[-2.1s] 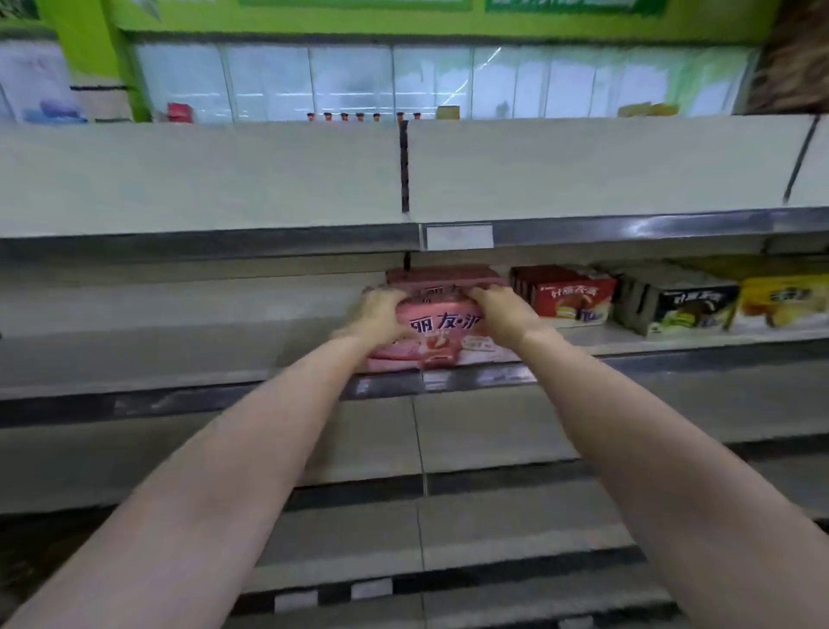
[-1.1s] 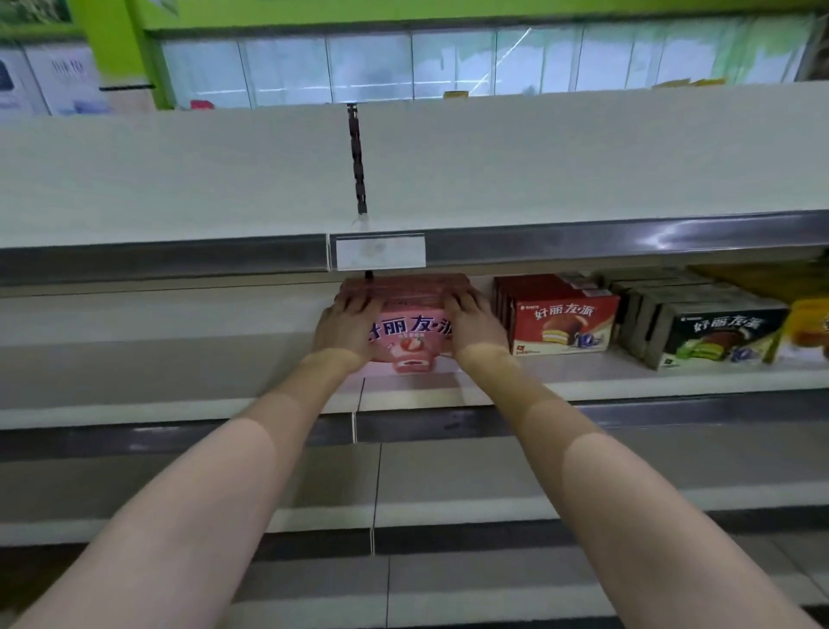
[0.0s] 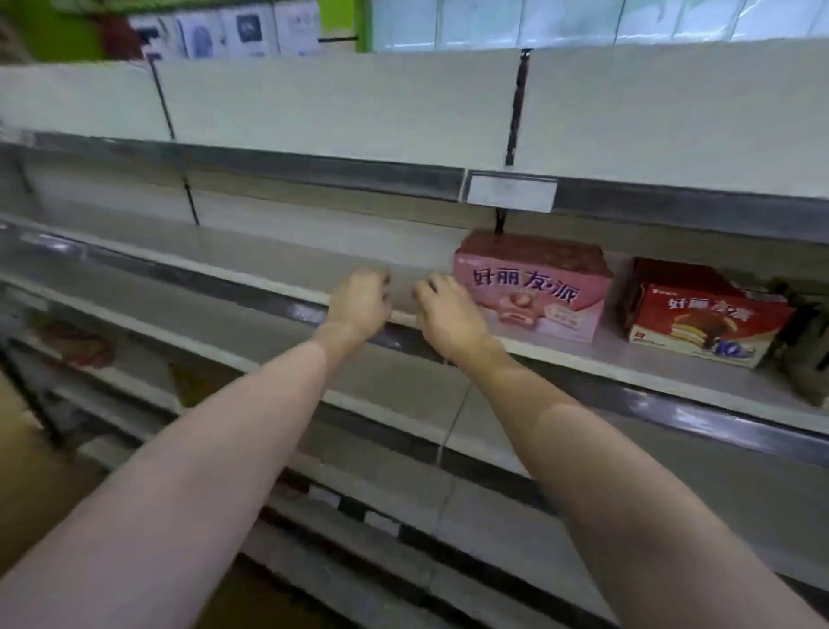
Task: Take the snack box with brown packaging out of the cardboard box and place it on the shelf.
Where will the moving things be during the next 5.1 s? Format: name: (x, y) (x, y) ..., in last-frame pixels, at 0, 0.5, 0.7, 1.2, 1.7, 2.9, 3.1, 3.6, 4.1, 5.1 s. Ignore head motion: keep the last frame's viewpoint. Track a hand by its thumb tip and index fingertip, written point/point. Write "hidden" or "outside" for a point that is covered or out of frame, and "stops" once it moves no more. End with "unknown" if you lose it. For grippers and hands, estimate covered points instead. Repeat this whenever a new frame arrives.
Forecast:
red chocolate pie box: hidden outside outside outside outside outside outside outside outside (527, 397)
red chocolate pie box: hidden outside outside outside outside outside outside outside (53, 462) (645, 400)
left hand: (386, 293)/(383, 283) (12, 522)/(20, 518) outside outside outside outside outside outside outside (518, 349)/(477, 310)
right hand: (430, 316)/(422, 298) (74, 482)/(83, 478) outside outside outside outside outside outside (38, 457)/(70, 438) (678, 403)/(728, 389)

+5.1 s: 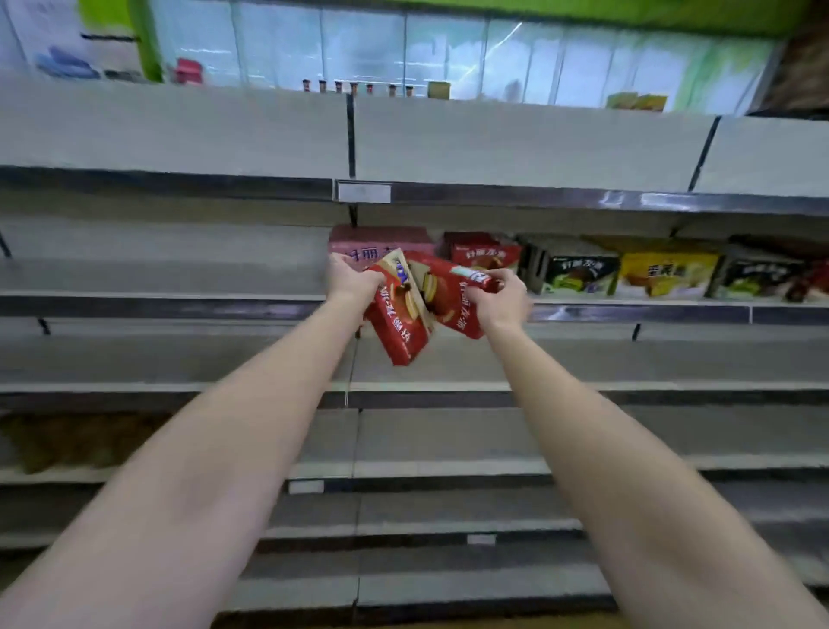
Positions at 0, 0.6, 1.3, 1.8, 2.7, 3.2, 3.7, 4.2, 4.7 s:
red chocolate pie box: (398, 309) (449, 264) (443, 259) (431, 258) (403, 279) (413, 278) (429, 277) stops
red chocolate pie box: (453, 294) (518, 249) (485, 270) (483, 272) (464, 283) (479, 279) (495, 285) (483, 261) (481, 267)
left hand: (387, 280)/(358, 265) (432, 261)/(422, 256) (466, 213)/(443, 223) (468, 223)/(452, 234) (445, 242)/(430, 241) (452, 246)/(432, 246) (470, 257)/(456, 250) (461, 251)/(443, 240) (468, 255)/(456, 248)
right hand: (464, 285)/(481, 275) (538, 241)/(558, 243) (514, 252)/(519, 245) (517, 256)/(504, 243) (496, 257)/(487, 257) (482, 250)/(484, 249) (488, 266)/(478, 245) (484, 237)/(489, 235) (490, 252)/(507, 228)

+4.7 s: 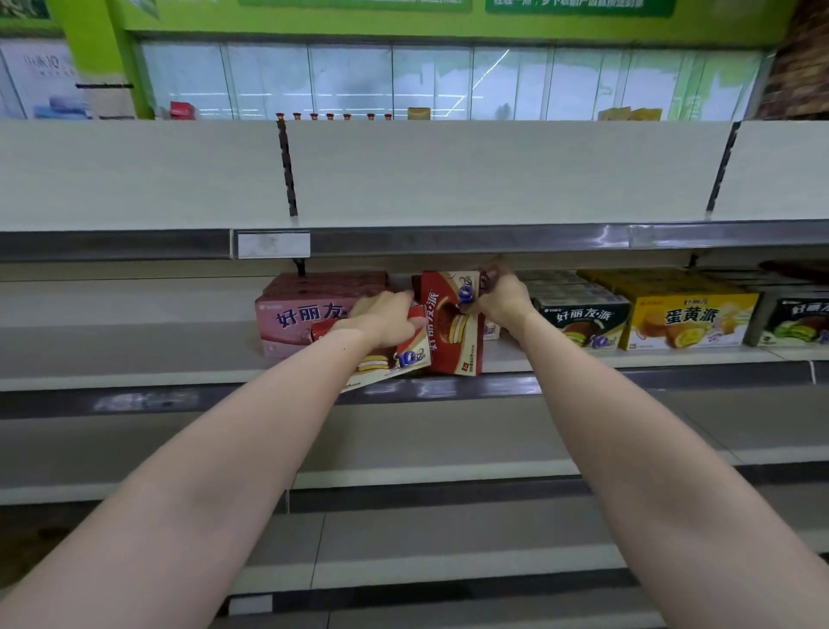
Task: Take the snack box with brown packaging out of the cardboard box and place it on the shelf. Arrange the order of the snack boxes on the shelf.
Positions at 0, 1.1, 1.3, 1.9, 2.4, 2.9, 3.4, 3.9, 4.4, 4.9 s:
red chocolate pie box: (376, 348) (430, 339) (443, 336) (447, 332) (464, 329) (464, 329) (464, 330) (464, 330) hidden hidden
red chocolate pie box: (453, 323) (473, 315) (477, 309) (464, 299) (464, 299) (464, 299) (464, 299) (464, 299) hidden hidden
left hand: (427, 317)/(414, 306) (476, 315)/(461, 289) (493, 323)/(487, 291) (447, 343)/(443, 293) (466, 340)/(459, 292) (460, 335)/(451, 292) (427, 330)/(427, 313) (117, 516)/(125, 507) outside unknown
right hand: (459, 309)/(480, 275) (498, 341)/(503, 327) (501, 333)/(501, 329) (506, 331)/(505, 329) (480, 328)/(496, 323) (490, 324)/(500, 325) (481, 334)/(484, 330) (184, 499)/(190, 498) outside unknown

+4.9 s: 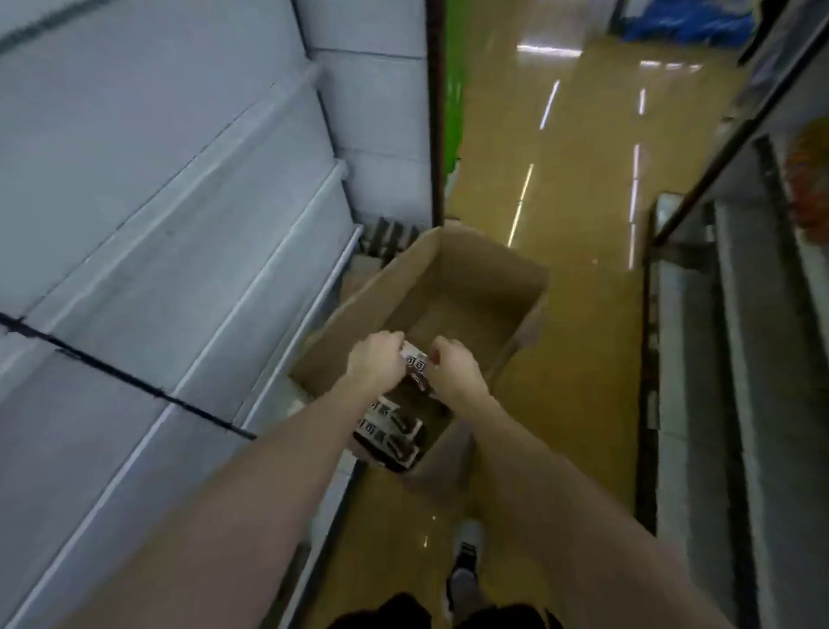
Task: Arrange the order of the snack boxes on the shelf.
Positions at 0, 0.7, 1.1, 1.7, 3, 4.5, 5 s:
brown and white cocoa pie box: (414, 364) (414, 364) (420, 366) (450, 296) hidden hidden hidden
left hand: (401, 352)/(399, 354) (397, 362)/(406, 344) (398, 376)/(421, 345) (428, 323)/(452, 281) unknown
right hand: (431, 362)/(430, 360) (423, 383)/(433, 370) (422, 402)/(445, 362) (460, 338)/(483, 294) unknown

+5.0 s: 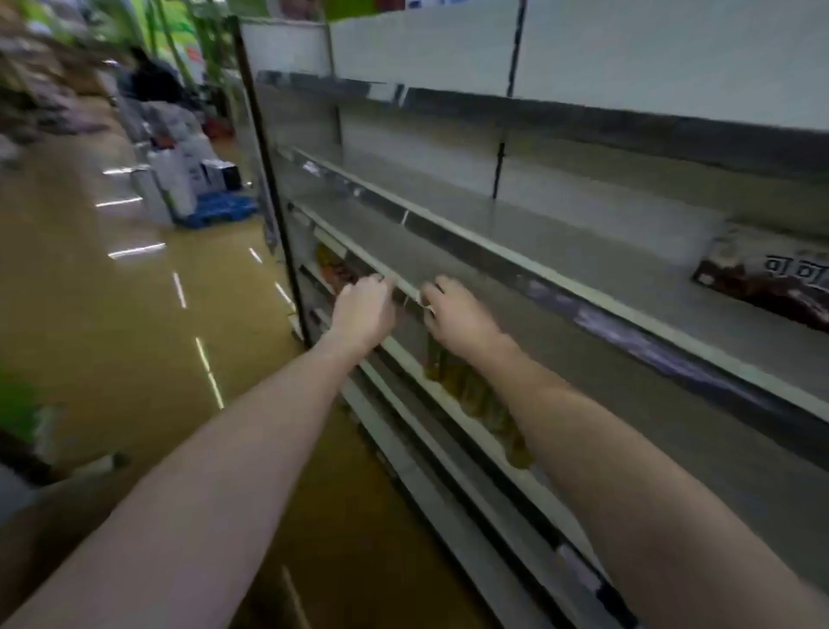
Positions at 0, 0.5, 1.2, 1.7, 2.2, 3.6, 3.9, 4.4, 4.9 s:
brown and white cocoa pie box: outside outside outside outside outside (735, 271) (794, 306) (807, 293) (816, 293)
left hand: (386, 302)/(388, 295) (64, 557)/(66, 536) outside outside outside (677, 267)/(742, 209) (748, 304)/(803, 245) (754, 286)/(808, 238) (682, 257)/(703, 231)
right hand: (432, 308)/(427, 299) (120, 549)/(112, 536) outside outside outside (792, 276)/(788, 220) outside outside (784, 304)/(776, 271)

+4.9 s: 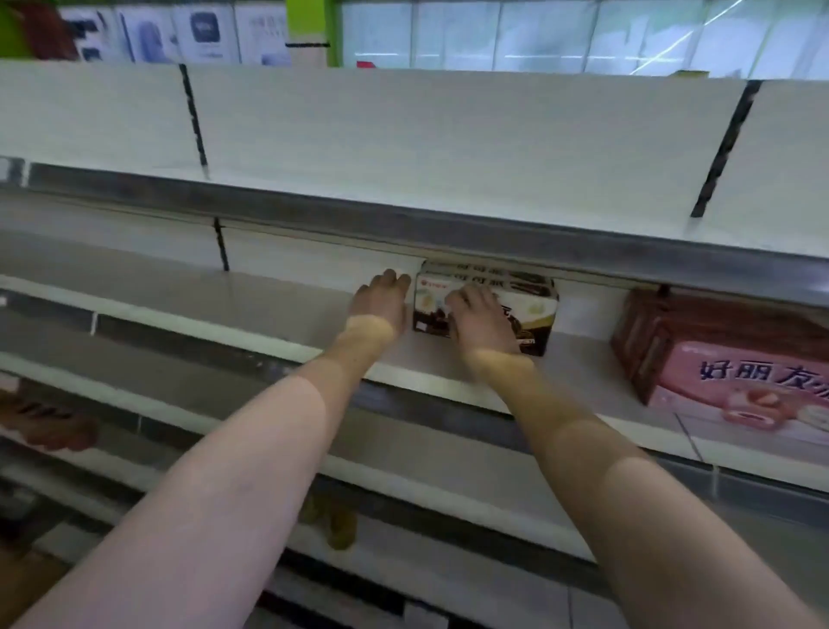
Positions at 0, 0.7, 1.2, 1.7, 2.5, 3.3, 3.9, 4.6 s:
brown and white cocoa pie box: (484, 313) hidden hidden hidden hidden (488, 290) stops
brown and white cocoa pie box: hidden hidden hidden hidden hidden (69, 579) (486, 347) (483, 332)
left hand: (395, 307)/(403, 281) outside unknown
right hand: (469, 328)/(457, 304) outside unknown

